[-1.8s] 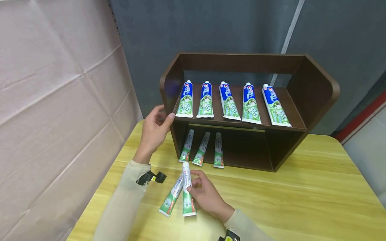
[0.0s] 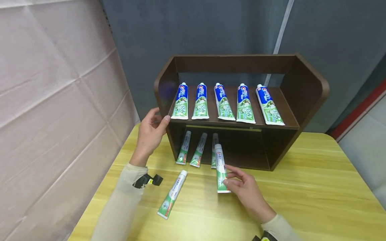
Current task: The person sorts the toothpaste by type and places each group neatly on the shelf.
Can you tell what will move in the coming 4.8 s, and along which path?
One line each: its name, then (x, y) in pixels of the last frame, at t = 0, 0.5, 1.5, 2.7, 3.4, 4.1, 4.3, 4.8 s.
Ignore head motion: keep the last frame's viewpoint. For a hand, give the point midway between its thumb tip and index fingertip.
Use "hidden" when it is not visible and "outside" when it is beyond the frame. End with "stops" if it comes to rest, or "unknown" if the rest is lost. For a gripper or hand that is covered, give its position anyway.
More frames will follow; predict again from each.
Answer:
slim white and green toothpaste tube: (221, 169) (230, 159) (229, 153) stops
right hand: (224, 176) (234, 166) (234, 161) (237, 164) (228, 167) (204, 172) (198, 175) (185, 180)

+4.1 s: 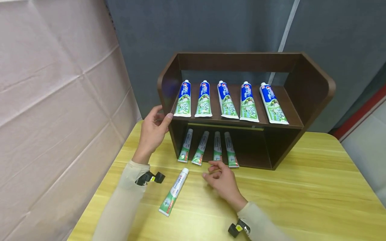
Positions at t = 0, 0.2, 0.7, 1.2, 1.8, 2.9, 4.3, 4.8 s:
slim white and green toothpaste tube: (174, 191) (174, 191) (174, 191) (174, 191) (175, 191) (175, 194) (189, 190) (206, 185)
right hand: (205, 170) (199, 173) (187, 178) (181, 179) (178, 180) (173, 183) (186, 181) (205, 174)

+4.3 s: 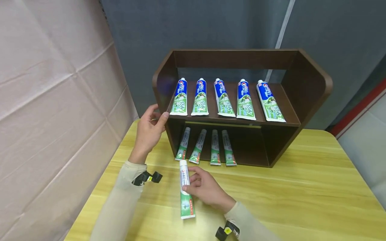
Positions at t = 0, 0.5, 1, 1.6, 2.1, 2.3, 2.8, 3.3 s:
slim white and green toothpaste tube: (186, 189) (204, 184) (221, 176) (243, 170) (247, 163) (247, 159) (246, 157) (246, 154)
right hand: (183, 180) (202, 173) (222, 170) (245, 165) (250, 159) (249, 156) (248, 161) (248, 161)

